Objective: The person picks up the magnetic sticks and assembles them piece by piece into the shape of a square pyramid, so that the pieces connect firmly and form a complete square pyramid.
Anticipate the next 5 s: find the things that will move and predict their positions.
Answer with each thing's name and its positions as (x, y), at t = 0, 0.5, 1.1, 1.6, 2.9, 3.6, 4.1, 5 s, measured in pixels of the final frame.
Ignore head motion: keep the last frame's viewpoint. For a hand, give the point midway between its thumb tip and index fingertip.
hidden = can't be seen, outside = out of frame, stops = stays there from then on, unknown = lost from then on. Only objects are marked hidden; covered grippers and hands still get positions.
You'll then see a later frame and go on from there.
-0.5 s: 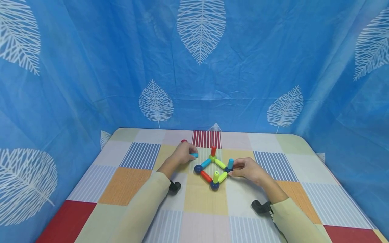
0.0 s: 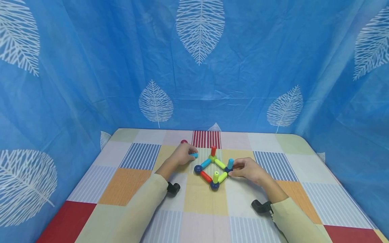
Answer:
light blue magnetic stick: (193, 155) (195, 155) (198, 157) (199, 162) (200, 164) (198, 161) (198, 161) (201, 159)
magnetic stick and ball frame: (213, 171) (213, 171) (213, 171) (213, 170) (214, 167) (208, 162) stops
left hand: (198, 156) (199, 156) (201, 158) (202, 162) (200, 172) (199, 170) (199, 166) (203, 159)
right hand: (230, 172) (230, 172) (231, 172) (230, 171) (222, 183) (220, 172) (220, 168) (215, 160)

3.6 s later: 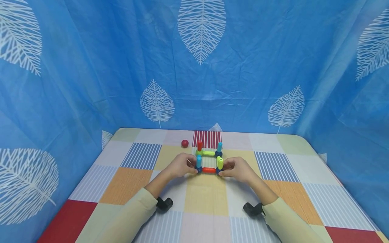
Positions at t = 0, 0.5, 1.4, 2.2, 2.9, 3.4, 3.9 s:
left hand: (199, 170) (200, 166) (204, 159) (204, 147) (206, 151) (202, 148) (190, 142)
right hand: (221, 172) (221, 168) (216, 160) (218, 147) (216, 152) (217, 152) (220, 155)

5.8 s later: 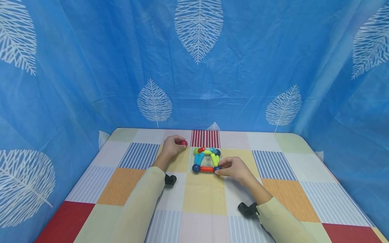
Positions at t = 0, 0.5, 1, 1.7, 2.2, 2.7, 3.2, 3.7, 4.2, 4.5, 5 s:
red magnetic ball: (184, 144) (186, 147) (190, 148) (199, 143) (205, 147) (207, 149) stops
left hand: (186, 144) (189, 147) (193, 149) (203, 143) (208, 147) (210, 150) (211, 151) (202, 161) (204, 162) (202, 162) (200, 164)
right hand: (218, 171) (218, 171) (218, 171) (219, 171) (219, 170) (218, 169) (218, 166) (218, 163) (217, 157) stops

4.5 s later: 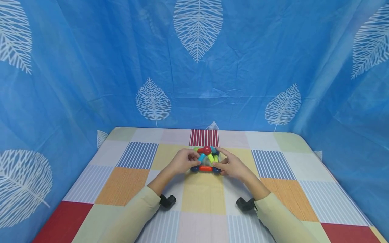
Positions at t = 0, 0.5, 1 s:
right hand: (216, 156) (214, 157) (217, 168)

